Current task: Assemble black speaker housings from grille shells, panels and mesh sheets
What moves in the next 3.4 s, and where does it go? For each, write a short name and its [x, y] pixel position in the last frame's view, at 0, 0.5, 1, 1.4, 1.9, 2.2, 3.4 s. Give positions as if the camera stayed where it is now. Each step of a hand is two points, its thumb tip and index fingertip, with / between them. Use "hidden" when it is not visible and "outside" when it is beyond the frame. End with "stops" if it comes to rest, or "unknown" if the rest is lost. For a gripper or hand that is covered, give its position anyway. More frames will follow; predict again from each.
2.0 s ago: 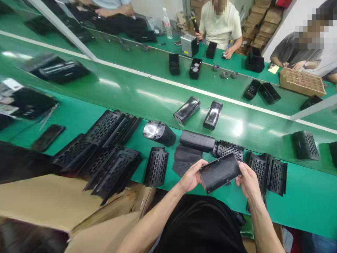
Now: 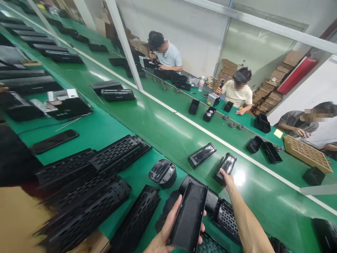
black grille shell with mesh lining: [189, 214] [197, 211] [208, 229] [207, 244] hidden hidden hidden
black speaker housing: hidden [282, 200] outside outside [222, 250] [222, 247] outside
left hand: [183, 194]/[206, 215] [189, 190]/[214, 202] [194, 208]/[226, 221] [202, 224]/[233, 228] [209, 219]/[238, 226] [206, 226]/[222, 197] [218, 237]/[234, 226]

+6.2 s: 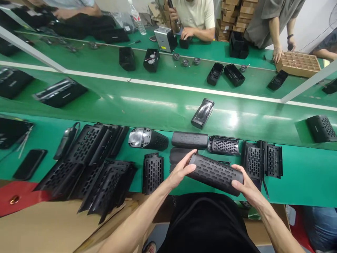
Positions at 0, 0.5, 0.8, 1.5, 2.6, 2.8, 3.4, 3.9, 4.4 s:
black grille shell with mesh lining: [216, 176] [244, 114] [245, 116] [253, 119] stops
black speaker housing: [216, 174] [242, 115] [243, 117] [251, 120] stops
black perforated grille shell: [217, 168] [217, 168] [217, 168] [217, 168] [212, 177] [213, 180] [217, 185] [219, 185] [219, 186]
black mesh sheet: hidden [183, 155] [183, 156] [205, 167] [212, 178] [213, 181] [217, 187] stops
left hand: [194, 165]/[196, 150] [185, 163]/[184, 168] [188, 159]/[187, 162] [203, 169]/[203, 171] [200, 171]/[199, 166] [201, 176]/[200, 167] [200, 181]/[201, 169] [200, 185]/[204, 169] [200, 188]/[204, 170]
right hand: [233, 183]/[232, 167] [246, 116]/[248, 119] [248, 121]/[250, 121] [207, 162]/[208, 163] [225, 170]/[227, 170] [229, 171]/[230, 173] [234, 175]/[233, 172] [237, 174]/[236, 173] [238, 177]/[236, 170]

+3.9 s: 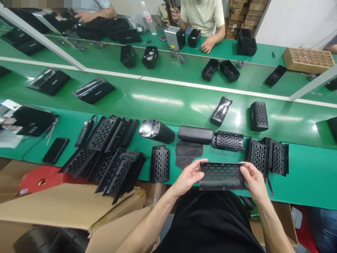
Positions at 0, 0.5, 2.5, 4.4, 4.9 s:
black speaker housing: [221, 111] [221, 111] [211, 101] [226, 152] [222, 165]
black perforated grille shell: [223, 176] [223, 177] [187, 135] [221, 139] hidden
black mesh sheet: [223, 178] [223, 178] [185, 134] hidden hidden
left hand: [205, 174]/[208, 161] [204, 177]/[209, 161] [169, 127]/[196, 127] unknown
right hand: [241, 166]/[240, 166] [242, 169]/[240, 163] [210, 97]/[213, 96] [215, 198]/[232, 139] unknown

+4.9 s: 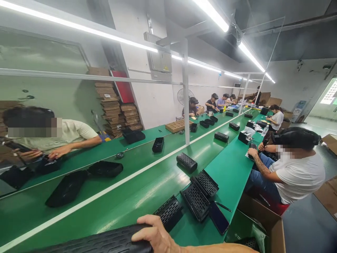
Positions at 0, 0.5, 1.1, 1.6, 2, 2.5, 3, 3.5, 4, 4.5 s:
black speaker housing: outside outside [143, 240] outside outside outside [140, 248] [143, 180] [154, 179] [154, 179]
black perforated grille shell: hidden hidden hidden hidden hidden outside [137, 249] [142, 178] [153, 177] [153, 177]

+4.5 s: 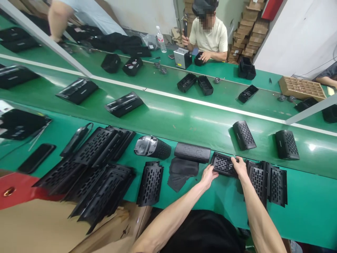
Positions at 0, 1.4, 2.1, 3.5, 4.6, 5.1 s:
black perforated grille shell: [225, 165] [213, 192] [212, 196] [215, 204] [213, 206] [210, 202]
black perforated grille shell: [225, 168] [212, 197] [207, 200] stops
black mesh sheet: [184, 168] [185, 166] [210, 187] [214, 202] [213, 204] [210, 200]
left hand: [213, 165]/[215, 164] [192, 168]/[192, 169] [200, 185]/[198, 190] [200, 194]/[195, 197] [197, 200]/[198, 192] [192, 193]/[193, 195]
right hand: [232, 158]/[235, 158] [222, 185]/[227, 180] [214, 185]/[215, 186] [235, 203]/[237, 196] [236, 204]/[236, 196] [232, 198]/[232, 193]

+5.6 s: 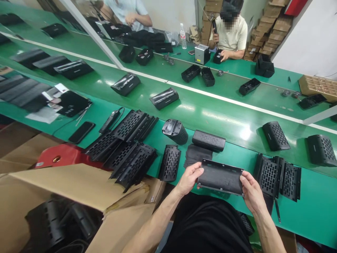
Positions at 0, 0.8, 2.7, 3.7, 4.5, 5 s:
black speaker housing: [175, 131] [175, 131] hidden [235, 173] [233, 153] [249, 164]
black perforated grille shell: [221, 177] [210, 178] [168, 173] hidden hidden hidden
black mesh sheet: [221, 178] [211, 180] [171, 172] hidden hidden hidden
left hand: [206, 168]/[204, 172] [190, 173]/[198, 167] [145, 166]/[178, 155] [210, 151]/[238, 153] [207, 138]/[231, 137] [222, 162]/[229, 122]
right hand: [240, 175]/[240, 174] [234, 171]/[237, 168] unknown

